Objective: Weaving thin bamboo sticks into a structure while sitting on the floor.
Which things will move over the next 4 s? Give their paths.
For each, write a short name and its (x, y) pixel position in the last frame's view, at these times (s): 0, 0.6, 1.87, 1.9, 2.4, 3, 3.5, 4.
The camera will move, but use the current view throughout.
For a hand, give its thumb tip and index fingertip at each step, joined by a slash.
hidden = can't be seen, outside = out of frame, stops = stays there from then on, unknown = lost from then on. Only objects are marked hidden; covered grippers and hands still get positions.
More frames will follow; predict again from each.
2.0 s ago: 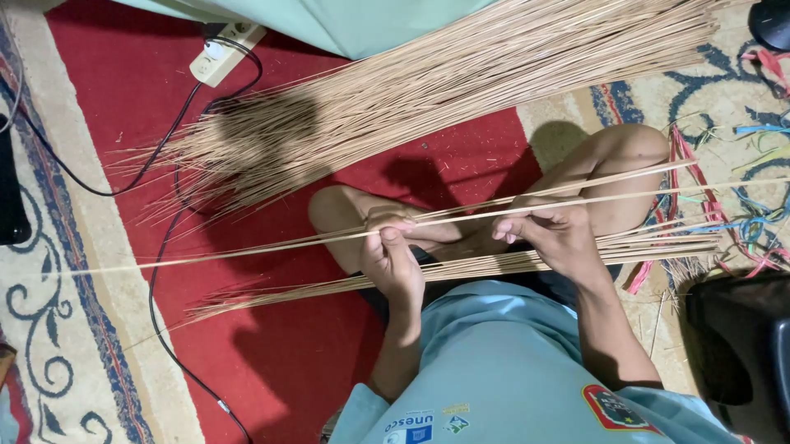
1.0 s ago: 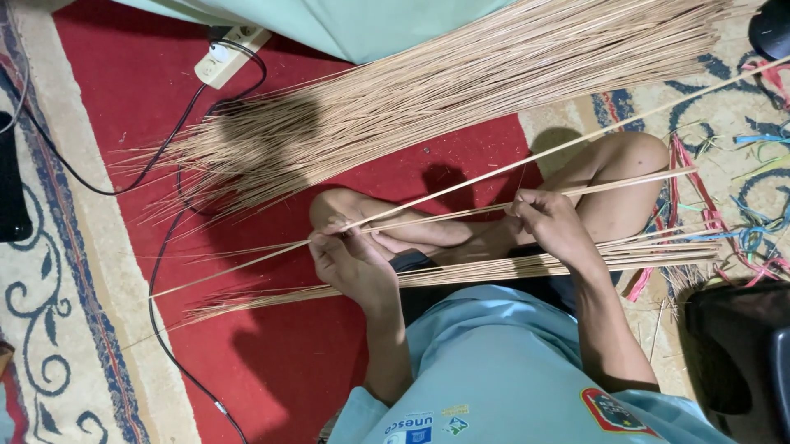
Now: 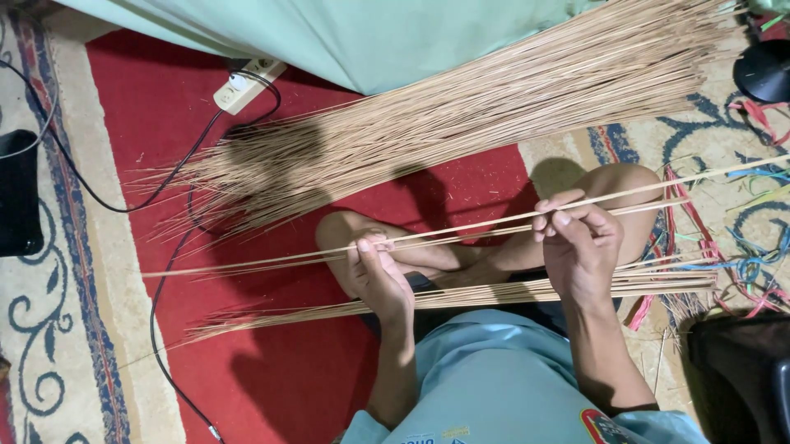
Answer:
long thin bamboo stick: (475, 224) (445, 232) (455, 226) (455, 227) (416, 240) (438, 243) (453, 243) (454, 226)
left hand: (360, 243)/(375, 248) (436, 236)/(451, 231) (408, 232)/(424, 222) (405, 232)/(424, 228) (440, 232)/(458, 231) (471, 239)/(465, 235) (439, 228)/(456, 243) (453, 225)/(452, 234)
right hand: (557, 215)/(554, 232) (509, 228)/(508, 240) (553, 212)/(534, 219) (552, 213)/(534, 220) (501, 228)/(494, 227) (503, 223)/(496, 225) (487, 237)/(482, 240) (526, 206)/(516, 209)

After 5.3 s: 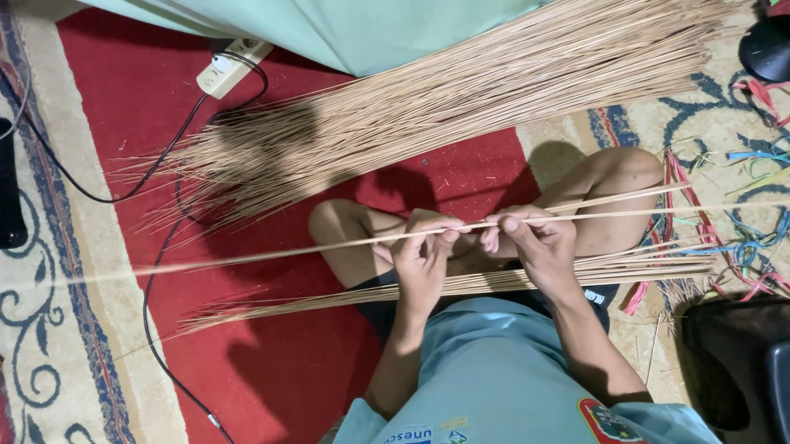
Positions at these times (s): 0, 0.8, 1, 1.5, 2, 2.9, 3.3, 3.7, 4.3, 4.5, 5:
long thin bamboo stick: (432, 232) (452, 235) (440, 237) (423, 241) (424, 238) (419, 247) (426, 241) (421, 235) (418, 237) (422, 235) (434, 241)
left hand: (456, 226)/(459, 223) (461, 229)/(470, 234) (474, 239)/(470, 220) (459, 230)/(470, 229) (456, 230)/(463, 230) (467, 230)/(474, 234) (449, 229)/(456, 231) (460, 232)/(449, 228) (448, 227)/(441, 231) (444, 228)/(436, 234) (458, 232)/(450, 238)
right hand: (502, 219)/(484, 221) (510, 226)/(505, 227) (510, 226)/(504, 227) (483, 238)/(482, 238) (503, 226)/(499, 224) (509, 221)/(498, 229) (495, 227)/(477, 226) (517, 214)/(501, 212) (469, 242)/(466, 243) (498, 227)/(486, 226) (483, 224)/(478, 242)

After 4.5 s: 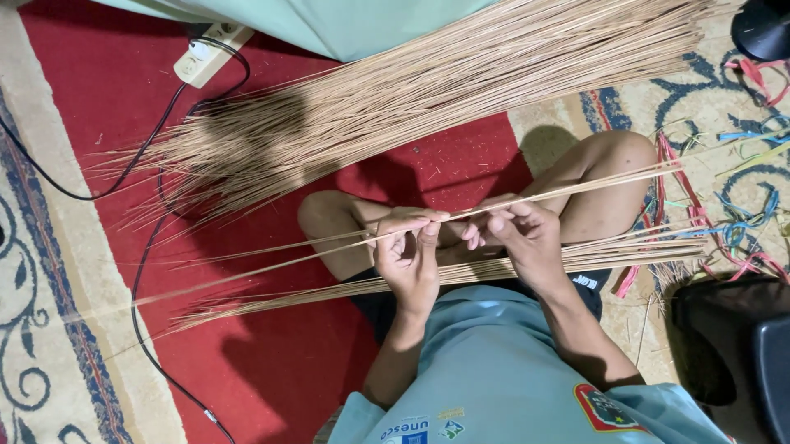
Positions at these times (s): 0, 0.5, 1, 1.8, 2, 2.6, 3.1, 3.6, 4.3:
long thin bamboo stick: (413, 227) (426, 233) (414, 229) (413, 224) (414, 226) (403, 239) stops
left hand: (436, 219)/(428, 225) (451, 222)/(442, 229) (440, 225)/(432, 227) (428, 220)/(423, 222) (442, 219)/(434, 218) (446, 223)/(439, 227) (445, 225)/(436, 227) (448, 229)/(437, 231) (445, 224)/(438, 226)
right hand: (491, 217)/(479, 216) (476, 214)/(471, 232) (467, 225)/(462, 238) (479, 218)/(467, 223) (481, 210)/(471, 209) (475, 214)/(471, 215) (470, 223)/(467, 213) (467, 230)/(467, 220) (461, 226)/(458, 214)

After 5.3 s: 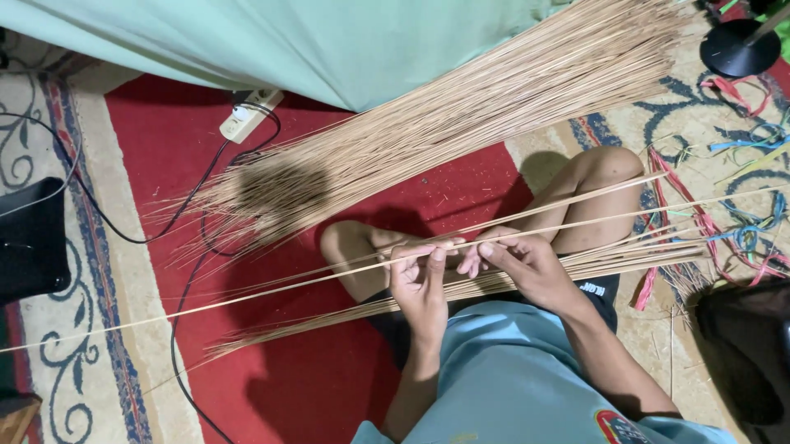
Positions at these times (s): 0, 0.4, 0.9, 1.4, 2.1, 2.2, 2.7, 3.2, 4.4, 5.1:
long thin bamboo stick: (395, 260) (400, 267) (408, 267) (417, 265) (399, 250) (407, 242) (444, 237) (426, 238) (415, 253) (416, 250)
left hand: (438, 245)/(434, 248) (439, 256)/(435, 254) (425, 262)/(420, 260) (422, 265)/(415, 265) (445, 233)/(422, 237) (444, 228)/(420, 233) (450, 232)/(438, 233) (444, 228)/(431, 227) (449, 236)/(440, 242) (435, 235)/(428, 240)
right hand: (478, 246)/(464, 259) (483, 258)/(478, 281) (489, 256)/(478, 263) (501, 240)/(491, 266) (474, 218)/(467, 235) (478, 214)/(472, 246) (504, 213)/(491, 246) (493, 228)/(483, 252) (505, 218)/(485, 247) (484, 240)/(473, 219)

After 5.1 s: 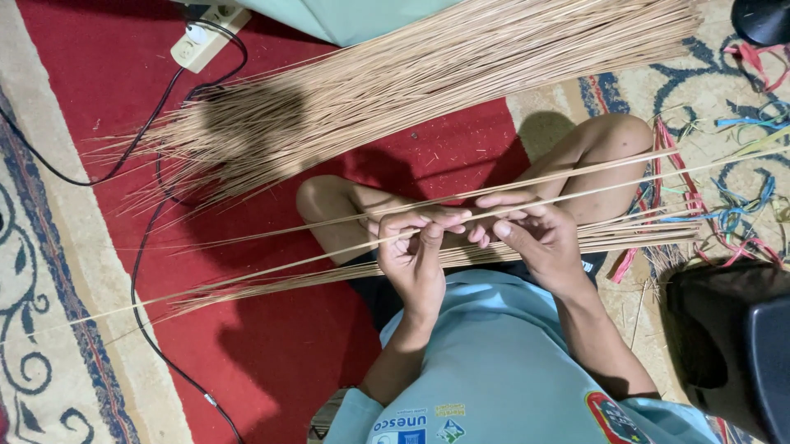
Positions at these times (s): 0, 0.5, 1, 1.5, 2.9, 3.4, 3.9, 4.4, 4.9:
long thin bamboo stick: (413, 232) (418, 238) (445, 229) (426, 244) (413, 223) (403, 223) (409, 217) stops
left hand: (439, 220)/(429, 223) (446, 224)/(438, 226) (452, 226)/(444, 228) (461, 232)/(452, 234) (460, 215)/(445, 213) (460, 210)/(444, 210) (448, 209)/(428, 204) (459, 210)/(435, 205) (451, 212)/(431, 213)
right hand: (491, 225)/(479, 199) (480, 230)/(486, 211) (530, 197)/(490, 216) (517, 199)/(491, 214) (506, 196)/(509, 179) (503, 204)/(502, 188) (519, 193)/(509, 177) (507, 201)/(508, 184) (525, 189)/(520, 175)

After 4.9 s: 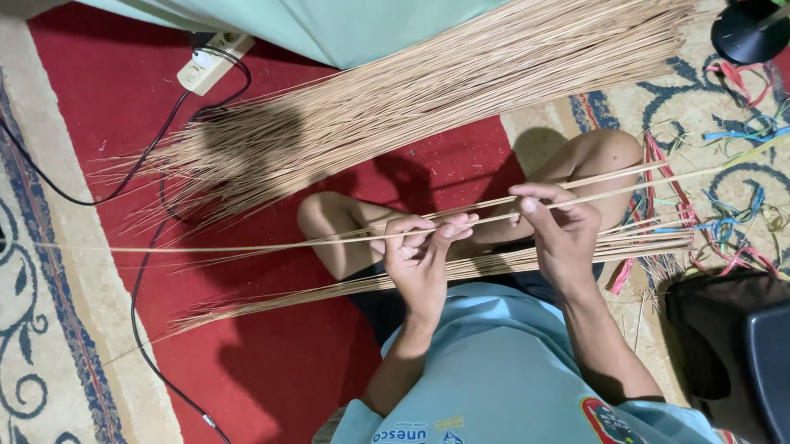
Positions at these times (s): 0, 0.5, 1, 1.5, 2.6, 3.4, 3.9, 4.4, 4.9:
long thin bamboo stick: (413, 232) (409, 233) (401, 237) (401, 239) (396, 247) (396, 241) stops
right hand: (519, 201)/(515, 188) (490, 224)/(489, 211) (474, 232)/(472, 220) (473, 227)/(470, 218) (481, 223)/(484, 228) (490, 224)/(489, 223) (481, 215)/(491, 158) (485, 205)/(457, 212) (477, 218)/(472, 209)

